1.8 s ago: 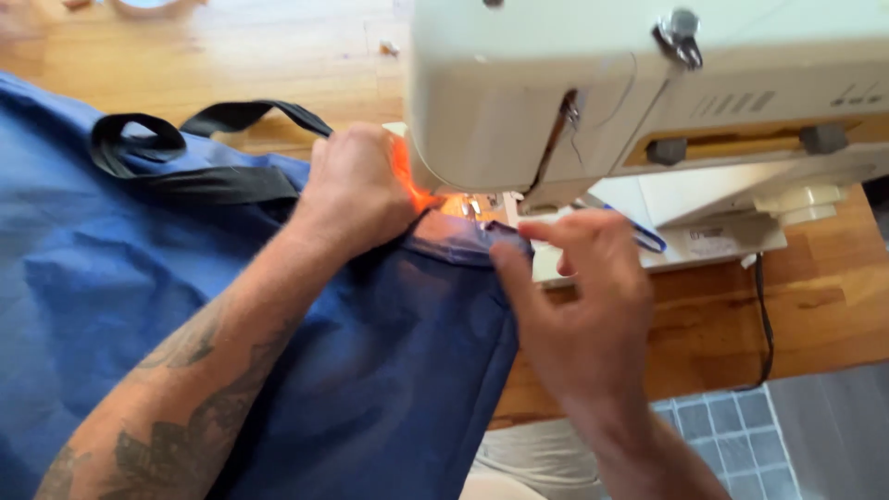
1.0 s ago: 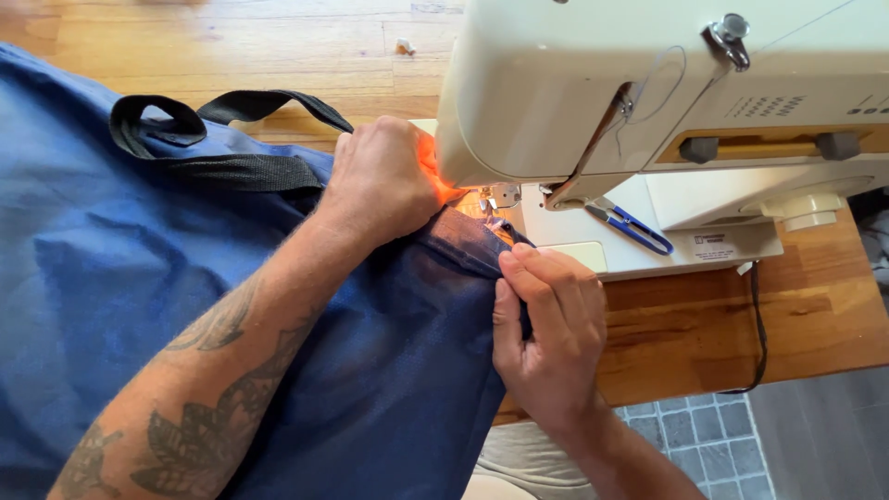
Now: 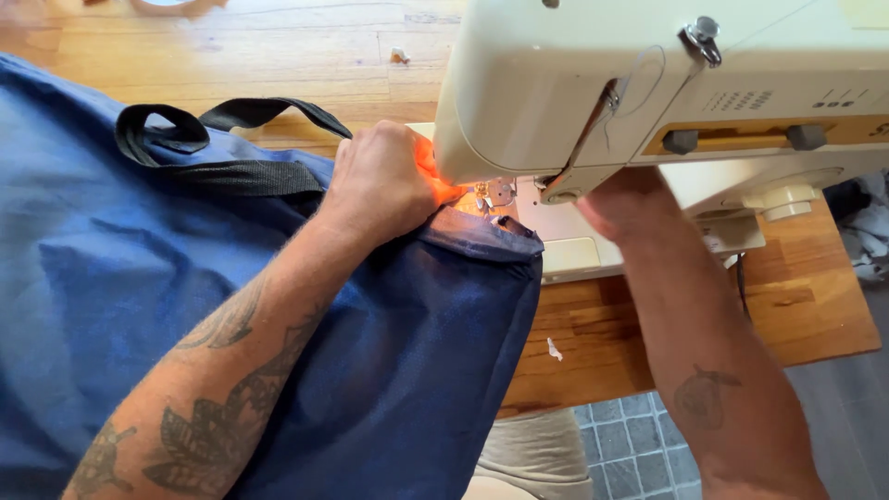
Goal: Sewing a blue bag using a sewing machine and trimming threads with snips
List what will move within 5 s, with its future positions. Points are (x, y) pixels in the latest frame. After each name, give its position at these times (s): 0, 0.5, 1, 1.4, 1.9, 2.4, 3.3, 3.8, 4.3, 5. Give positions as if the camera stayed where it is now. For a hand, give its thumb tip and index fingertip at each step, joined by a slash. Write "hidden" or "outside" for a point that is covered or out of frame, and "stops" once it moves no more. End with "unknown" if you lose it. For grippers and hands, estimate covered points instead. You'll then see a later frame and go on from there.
blue bag with black handles: (264, 299) (256, 306) (247, 305) (249, 294) (252, 287) (249, 298) (157, 326) stops
blue thread snips: (629, 222) (629, 222) (629, 222) (566, 219) (500, 217) (536, 218) (616, 232) stops
left hand: (463, 193)/(449, 178) (450, 199)/(440, 192) (417, 217)/(409, 214) (429, 226)/(438, 213) (430, 228)/(440, 211) (428, 213)/(412, 228) (265, 57)/(209, 95) (456, 151)/(417, 172) (560, 230)/(575, 212) (478, 219)/(487, 215)
right hand: (579, 174)/(587, 187) (539, 159)/(550, 168) (525, 249)/(514, 233) (599, 233)/(603, 213) (516, 240)/(511, 210) (538, 234)/(537, 206) (637, 167)/(636, 191) (599, 151)/(621, 161) (492, 346)/(499, 365) (528, 323)/(531, 328)

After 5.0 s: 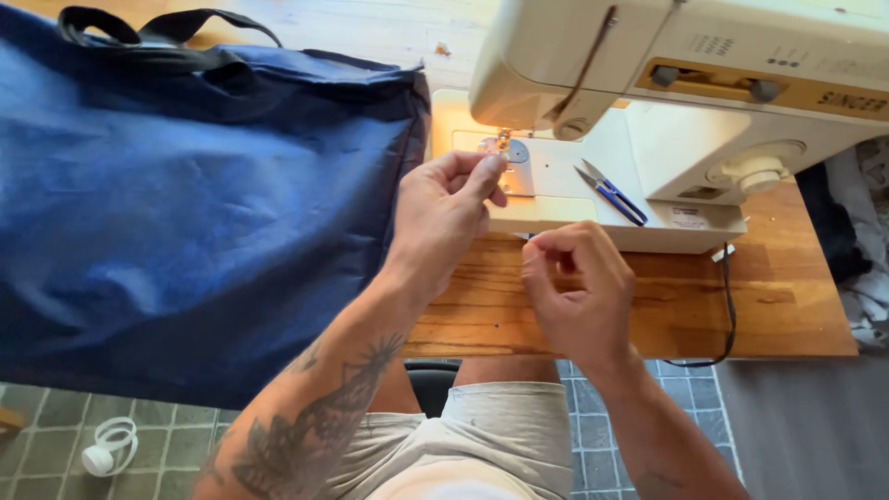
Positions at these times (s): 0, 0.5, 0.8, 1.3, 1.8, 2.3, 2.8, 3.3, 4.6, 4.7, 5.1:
left hand: (496, 157)/(503, 159) (519, 133)/(523, 139) (524, 147)/(530, 151) (538, 161)/(540, 165) (489, 191)/(494, 201) (481, 182)/(478, 180) (474, 171)/(476, 167) (480, 173)/(479, 169) (482, 166)/(478, 164) (483, 167)/(459, 177) (480, 154)/(488, 154)
right hand: (529, 243)/(532, 247) (529, 238)/(532, 243) (529, 258)/(530, 265) (528, 285)/(530, 291) (526, 218)/(507, 185) (500, 192)/(502, 190) (500, 175)/(501, 174) (490, 177)/(490, 169) (495, 171)/(495, 168) (492, 172)/(493, 169) (497, 186)/(496, 186)

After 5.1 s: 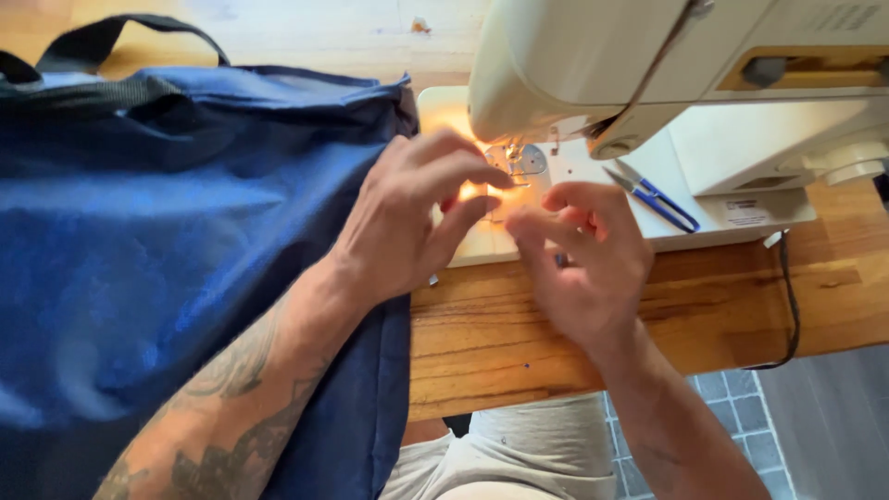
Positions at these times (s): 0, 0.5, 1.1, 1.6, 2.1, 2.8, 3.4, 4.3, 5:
blue thread snips: (654, 197) (654, 197) (654, 197) (635, 229) (541, 274) (557, 327) stops
left hand: (493, 188)/(504, 185) (530, 266)/(577, 245) (524, 287)/(530, 270) (518, 243)/(519, 231) (517, 245)/(519, 236) (547, 309)/(512, 306) (506, 202)/(500, 201) (487, 180)/(469, 200) (470, 138)/(479, 135)
right hand: (515, 213)/(515, 218) (480, 323)/(485, 312) (647, 200)/(668, 183) (648, 231)/(632, 236) (531, 285)/(541, 262) (591, 315)/(549, 299) (512, 216)/(517, 205) (504, 187)/(504, 196) (536, 174)/(536, 183)

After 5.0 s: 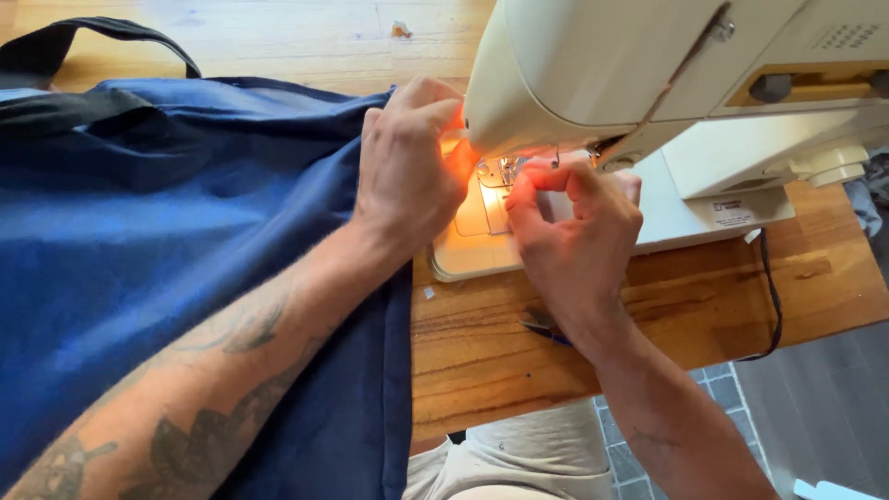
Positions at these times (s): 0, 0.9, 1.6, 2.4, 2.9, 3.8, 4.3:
left hand: (464, 145)/(473, 142) (465, 155)/(468, 148) (467, 156)/(469, 146) (494, 154)/(490, 143) (513, 161)/(488, 170) (459, 177)/(448, 188) (498, 168)/(488, 150)
right hand: (533, 182)/(535, 191) (532, 192)/(521, 201) (529, 191)/(522, 200) (532, 178)/(534, 180) (536, 178)/(524, 168) (608, 227)/(569, 223) (612, 232)/(576, 231)

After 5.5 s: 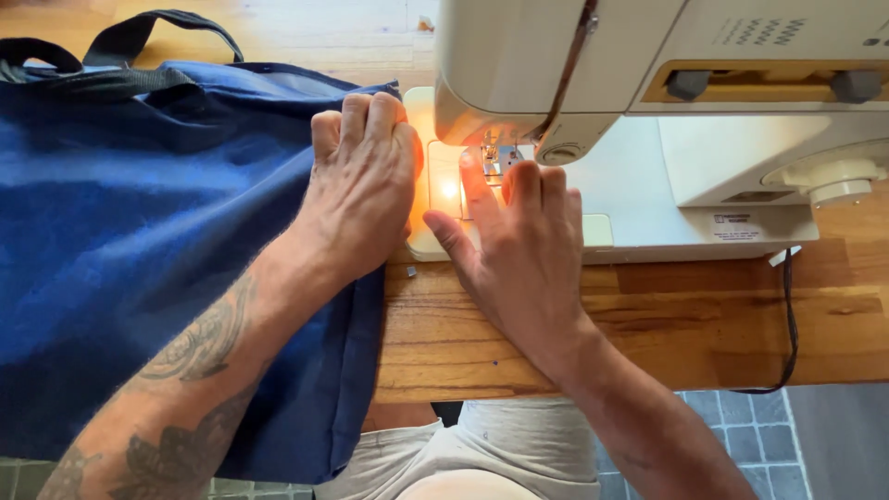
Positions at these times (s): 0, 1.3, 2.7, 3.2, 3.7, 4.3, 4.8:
blue bag with black handles: (181, 271) (178, 277) (159, 348) (147, 382) (169, 367) (157, 361) (165, 363)
left hand: (376, 189)/(399, 163) (372, 97)/(355, 108) (324, 377)/(279, 369) (435, 322)/(425, 278) (418, 350)/(426, 343) (438, 334)/(444, 312) (425, 306)/(426, 311)
right hand: (430, 218)/(469, 157) (425, 189)/(456, 153) (466, 297)/(457, 291) (461, 315)/(455, 295) (465, 333)/(458, 315) (543, 334)/(546, 338) (463, 328)/(470, 279)

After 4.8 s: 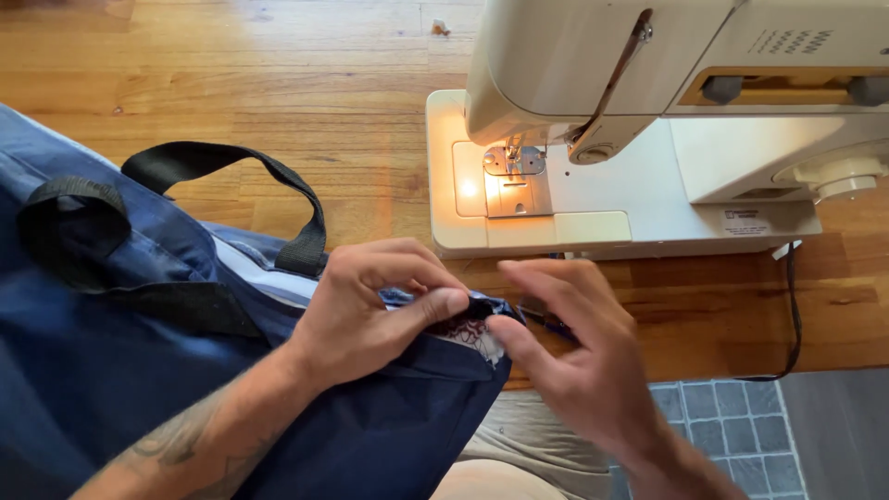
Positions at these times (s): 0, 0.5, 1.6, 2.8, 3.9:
blue bag with black handles: (222, 354) (207, 363) (197, 358) (220, 352) (242, 344)
blue thread snips: (551, 322) (532, 320) (495, 329) (535, 347) (613, 310)
left hand: (466, 297)/(466, 301) (434, 259)/(431, 269) (452, 310)/(450, 302) (460, 344)/(452, 347) (471, 248)/(463, 220)
right hand: (500, 317)/(506, 270) (536, 297)/(530, 277) (500, 349)/(494, 313) (537, 364)/(527, 343) (513, 303)/(502, 293)

